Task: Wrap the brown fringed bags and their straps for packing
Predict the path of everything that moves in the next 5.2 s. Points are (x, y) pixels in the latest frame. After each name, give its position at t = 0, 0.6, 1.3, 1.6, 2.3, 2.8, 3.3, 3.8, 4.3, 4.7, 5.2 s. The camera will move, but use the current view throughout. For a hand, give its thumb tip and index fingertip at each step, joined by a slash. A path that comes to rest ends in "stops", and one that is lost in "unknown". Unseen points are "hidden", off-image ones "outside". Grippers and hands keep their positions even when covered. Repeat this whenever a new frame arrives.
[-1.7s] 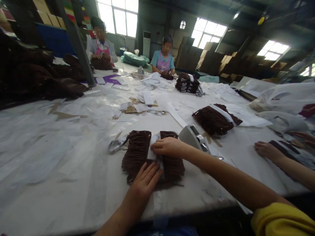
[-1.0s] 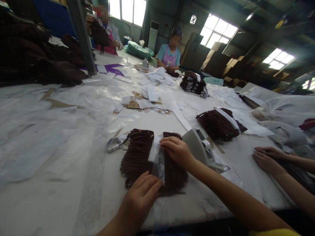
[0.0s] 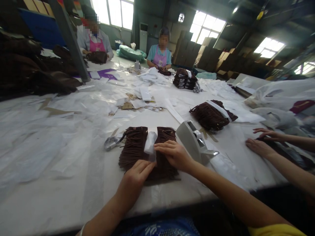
brown fringed bag: (149, 154) (149, 154) (152, 153) (153, 154) (151, 153) (153, 154) (155, 154) (152, 155) (152, 145) (153, 146) (154, 148)
white paper wrapping strip: (151, 144) (153, 142) (150, 136) (151, 136) (153, 146) (153, 146) (154, 146) (153, 145) (155, 144) (155, 144) (155, 146)
white foam pad: (146, 94) (146, 94) (146, 94) (146, 94) (146, 94) (146, 94) (146, 94) (146, 94) (144, 89) (145, 82) (155, 159)
left hand: (150, 170)/(157, 164) (151, 160)/(151, 152) (142, 149)/(148, 141) (145, 149)/(146, 137) (150, 173)/(159, 167) (152, 183)/(158, 170) (147, 180)/(158, 171) (151, 176)/(157, 169) (158, 153)/(161, 147) unknown
right hand: (164, 152)/(154, 150) (161, 148)/(157, 146) (160, 151)/(148, 148) (156, 152)/(147, 147) (161, 161)/(154, 157) (170, 180)/(164, 174) (167, 217)/(156, 206) (158, 124)/(151, 121) (140, 95)/(144, 92) (151, 87)/(149, 84) (176, 177)/(169, 165)

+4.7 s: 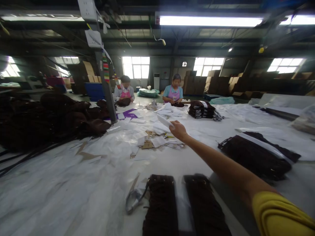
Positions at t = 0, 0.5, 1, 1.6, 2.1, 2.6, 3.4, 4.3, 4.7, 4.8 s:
brown fringed bag: (183, 207) (189, 219) (195, 232) (189, 222) (183, 217) (185, 222) (183, 223) (180, 234) (184, 234) (186, 234)
white paper wrapping strip: (185, 204) (188, 211) (193, 223) (190, 220) (183, 214) (186, 219) (186, 226) (180, 222) (183, 218) (185, 219)
white foam pad: (165, 122) outside outside outside hidden hidden hidden hidden hidden hidden
right hand: (171, 127)/(169, 124) outside outside outside outside outside unknown

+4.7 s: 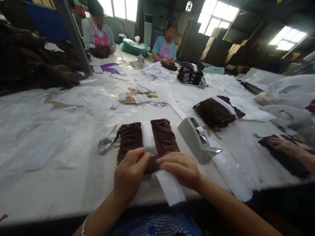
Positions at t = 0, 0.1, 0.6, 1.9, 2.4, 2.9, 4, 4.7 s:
white paper wrapping strip: (149, 139) (150, 140) (150, 143) (150, 147) (150, 144) (150, 145) (150, 145) (150, 141)
left hand: (147, 158)/(150, 154) (149, 162)/(153, 159) (147, 169)/(153, 164) (150, 163)/(151, 157) (150, 163)/(156, 150) (146, 163)/(153, 147) (150, 154)/(152, 141) (152, 154)/(151, 142)
right hand: (169, 169)/(161, 169) (170, 171)/(162, 171) (171, 158)/(163, 156) (148, 132)/(152, 135) (149, 129)/(151, 132) (147, 128)/(150, 131) (147, 127)/(148, 125) (220, 146)/(214, 146)

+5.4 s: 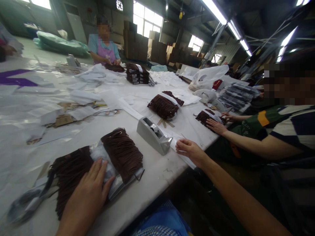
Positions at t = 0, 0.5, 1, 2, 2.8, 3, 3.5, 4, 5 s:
brown fringed bag: (98, 172) (98, 172) (101, 169) (103, 170) (98, 175) (103, 171) (104, 170) (107, 167) (108, 166)
white paper wrapping strip: (102, 161) (102, 160) (102, 160) (103, 160) (98, 173) (100, 166) (101, 164) stops
left hand: (111, 177)/(107, 161) (111, 177)/(107, 161) (109, 176)/(107, 161) (109, 176)/(108, 161) (63, 218)/(77, 201) (84, 200)/(93, 188) (35, 234)/outside (47, 224)/(51, 219) (10, 235)/(29, 229)
right hand: (178, 143)/(177, 145) (178, 148)/(175, 148) (110, 163)/(112, 162) (93, 136)/(92, 134) (123, 194)/(109, 187) (115, 203)/(100, 190) (116, 200)/(103, 188) (117, 196)/(104, 188) (121, 191)/(105, 188)

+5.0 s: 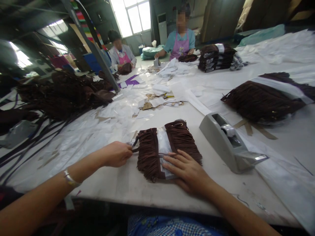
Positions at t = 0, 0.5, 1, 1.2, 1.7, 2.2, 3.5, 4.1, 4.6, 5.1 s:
brown fringed bag: (167, 149) (166, 150) (167, 151) (167, 151) (167, 151) (166, 153) (164, 153) stops
left hand: (124, 158)/(129, 160) (145, 145)/(149, 143) (132, 147)/(132, 147) (147, 142)/(156, 139) (127, 145)/(131, 147) (139, 142)/(143, 140) (129, 146)/(129, 147) (119, 159)/(124, 163) (132, 149)/(136, 146) unknown

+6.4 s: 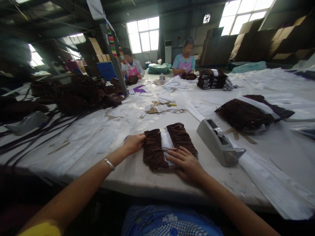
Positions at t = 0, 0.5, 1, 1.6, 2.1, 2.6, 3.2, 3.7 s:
left hand: (143, 143)/(145, 141) (142, 151)/(145, 138) (146, 150)/(151, 152) (156, 151)/(161, 151) (158, 160)/(166, 154) (149, 160)/(157, 156) (149, 159)/(156, 156) (150, 158)/(155, 154)
right hand: (176, 167)/(166, 157) (174, 167)/(166, 156) (175, 166)/(167, 157) (176, 167)/(171, 159) (192, 143)/(192, 142) (184, 135)/(187, 135) (179, 129)/(178, 128) (172, 129)/(173, 129)

